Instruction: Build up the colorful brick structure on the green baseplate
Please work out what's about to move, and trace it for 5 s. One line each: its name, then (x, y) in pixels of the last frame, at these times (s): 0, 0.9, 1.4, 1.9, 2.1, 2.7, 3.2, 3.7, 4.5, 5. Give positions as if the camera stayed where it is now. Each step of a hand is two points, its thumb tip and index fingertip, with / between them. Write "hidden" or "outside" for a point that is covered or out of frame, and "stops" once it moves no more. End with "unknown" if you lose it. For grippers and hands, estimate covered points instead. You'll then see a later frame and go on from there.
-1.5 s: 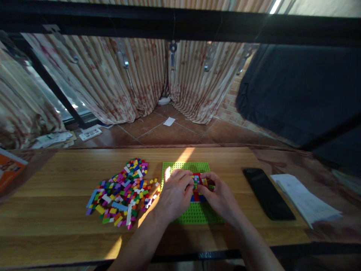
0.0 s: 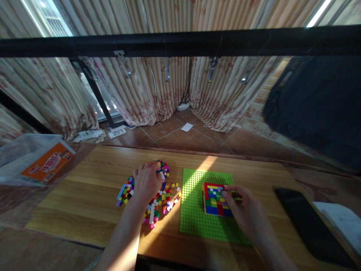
small white brick: hidden hidden (184, 172) (207, 184) (206, 184) (199, 182) (200, 183) (201, 185) stops
small green brick: hidden hidden (190, 176) (212, 187) (212, 188) (223, 194) (216, 198) (212, 198) hidden hidden
left hand: (158, 174)/(160, 169) (160, 175)/(162, 174) (189, 177)/(188, 172) (213, 190)/(212, 190) (212, 190)/(211, 193) (204, 182)/(201, 186) (207, 187)/(202, 188) (205, 191)/(202, 193) (205, 192)/(202, 197) (204, 193)/(202, 198)
right hand: (224, 193)/(224, 192) (225, 192)/(224, 191) (227, 187)/(223, 189) (214, 191)/(209, 189) (215, 192)/(209, 190) (227, 195)/(221, 194) (219, 200)/(215, 200) (214, 197)/(213, 200) stops

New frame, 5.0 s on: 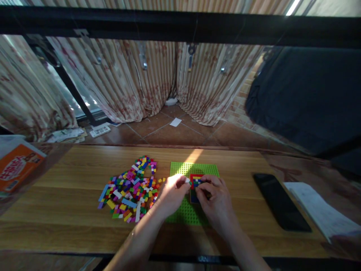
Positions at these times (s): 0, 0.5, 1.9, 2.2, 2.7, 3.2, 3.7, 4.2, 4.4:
small green brick: (191, 184) (195, 182) (200, 189) stops
left hand: (190, 186)/(187, 191) (193, 185)/(196, 187) (187, 179)/(190, 179) (187, 180)/(190, 180) (187, 180)/(190, 180) (187, 181)/(190, 180) (187, 181)/(191, 181) (192, 184)/(196, 182) (193, 184)/(197, 181)
right hand: (199, 188)/(196, 192) (197, 185)/(194, 180) (202, 189)/(200, 189) (200, 190)/(199, 190) (201, 187)/(199, 190) (202, 185)/(200, 189) (201, 185)/(199, 189) (198, 185)/(194, 180) (199, 185)/(194, 182)

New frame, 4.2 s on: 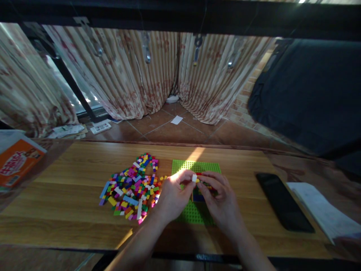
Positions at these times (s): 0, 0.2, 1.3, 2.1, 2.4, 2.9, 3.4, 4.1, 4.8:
small yellow brick: (198, 181) (199, 181) (210, 178) (202, 187) (202, 187) (202, 187) (202, 187) hidden hidden
right hand: (200, 184)/(197, 179) (201, 183)/(197, 180) (212, 181)/(210, 180) (205, 189)/(201, 189) stops

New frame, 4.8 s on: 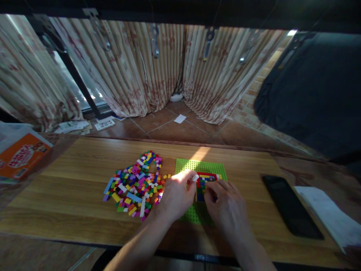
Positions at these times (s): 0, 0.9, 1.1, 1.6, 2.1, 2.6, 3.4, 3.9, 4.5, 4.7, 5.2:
small white brick: (195, 178) (196, 179) (196, 178) (195, 178) (195, 176) (198, 176) (191, 171) (192, 173) stops
small orange brick: hidden hidden hidden hidden hidden (203, 181) (229, 175) (226, 189) hidden hidden hidden
left hand: (193, 181)/(198, 182) (194, 182)/(198, 182) (194, 182)/(198, 182) (193, 181)/(197, 181) (195, 180)/(199, 181) (199, 179)/(202, 182) (192, 175)/(194, 175) (193, 177)/(195, 173) (194, 178)/(195, 173) (193, 178)/(195, 173) (194, 179)/(197, 176)
right hand: (211, 188)/(205, 189) (207, 188)/(205, 190) (207, 188)/(205, 190) (211, 185)/(209, 185) (211, 185)/(208, 188) (205, 184)/(202, 181) (231, 178)/(227, 177) (229, 191)/(226, 193) (225, 192)/(223, 194) stops

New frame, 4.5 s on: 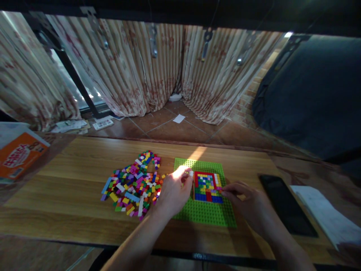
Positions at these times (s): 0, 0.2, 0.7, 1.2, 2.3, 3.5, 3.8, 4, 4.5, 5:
small white brick: (191, 173) (191, 173) (192, 174) (191, 175) (202, 179) (217, 181) (210, 188) (210, 188) (212, 189) (212, 189)
left hand: (192, 177)/(193, 173) (191, 177)/(193, 172) (192, 178)/(195, 175) (191, 178)/(195, 175) (200, 183)/(202, 181) (204, 182)/(206, 184) (194, 177)/(194, 173) (198, 181)/(193, 170) (206, 186)/(193, 168) (207, 186)/(194, 169)
right hand: (222, 191)/(221, 193) (221, 192)/(220, 194) (220, 190)/(218, 194) (218, 189)/(215, 188) (218, 185)/(213, 178) (224, 183)/(219, 182) (217, 187)/(213, 189) (215, 186)/(212, 188) (214, 187)/(216, 185) (213, 187)/(218, 186)

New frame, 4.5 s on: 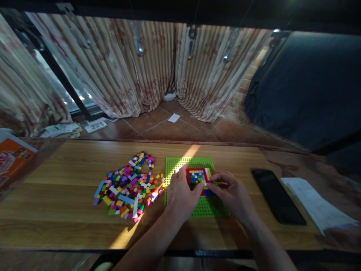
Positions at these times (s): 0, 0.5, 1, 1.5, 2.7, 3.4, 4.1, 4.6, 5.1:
long light blue brick: (126, 200) (126, 200) (126, 200) (126, 200) (126, 200) (126, 200) (133, 191) (163, 179) (191, 185)
left hand: (200, 183)/(187, 166) (201, 184)/(188, 167) (196, 188)/(191, 165) (172, 170)/(171, 159) (111, 167)/(112, 163) (102, 190)/(104, 188) (116, 176)/(120, 176) (160, 181)/(165, 184) (187, 186)/(189, 186)
right hand: (207, 184)/(210, 182) (206, 184)/(211, 183) (213, 174)/(210, 174) (219, 171)/(217, 169) (134, 222)/(130, 218) (152, 195)/(145, 195) (139, 193)/(136, 194) (167, 184)/(162, 182) (197, 185)/(195, 184)

